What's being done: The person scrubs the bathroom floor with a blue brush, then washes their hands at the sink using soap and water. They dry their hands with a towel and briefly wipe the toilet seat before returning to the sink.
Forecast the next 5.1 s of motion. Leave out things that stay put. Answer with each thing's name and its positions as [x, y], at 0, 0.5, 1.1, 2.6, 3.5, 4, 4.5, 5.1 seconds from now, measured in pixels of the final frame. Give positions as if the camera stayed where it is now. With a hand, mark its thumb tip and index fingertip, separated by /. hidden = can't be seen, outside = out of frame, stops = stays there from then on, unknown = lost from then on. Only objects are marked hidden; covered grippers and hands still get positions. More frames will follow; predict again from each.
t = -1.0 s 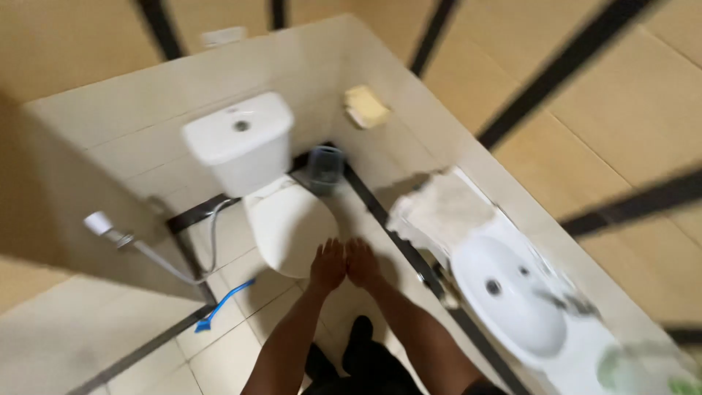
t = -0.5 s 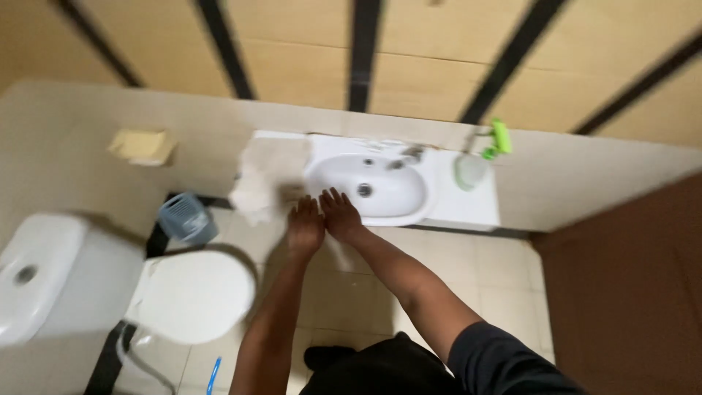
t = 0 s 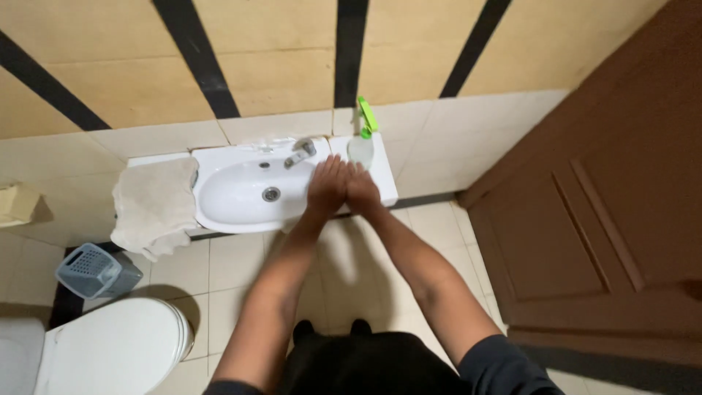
left hand: [344, 178]/[342, 163] [371, 127]/[372, 100] [370, 116]/[370, 105] [380, 146]/[378, 115] [379, 213]/[379, 195] [376, 246]/[378, 229] [448, 286]/[453, 270] outside/[657, 387]
right hand: [344, 184]/[344, 165] [376, 137]/[386, 112] [363, 129]/[362, 115] [365, 147]/[373, 123] [382, 214]/[383, 196] [379, 252]/[383, 231] [449, 290]/[457, 273] outside

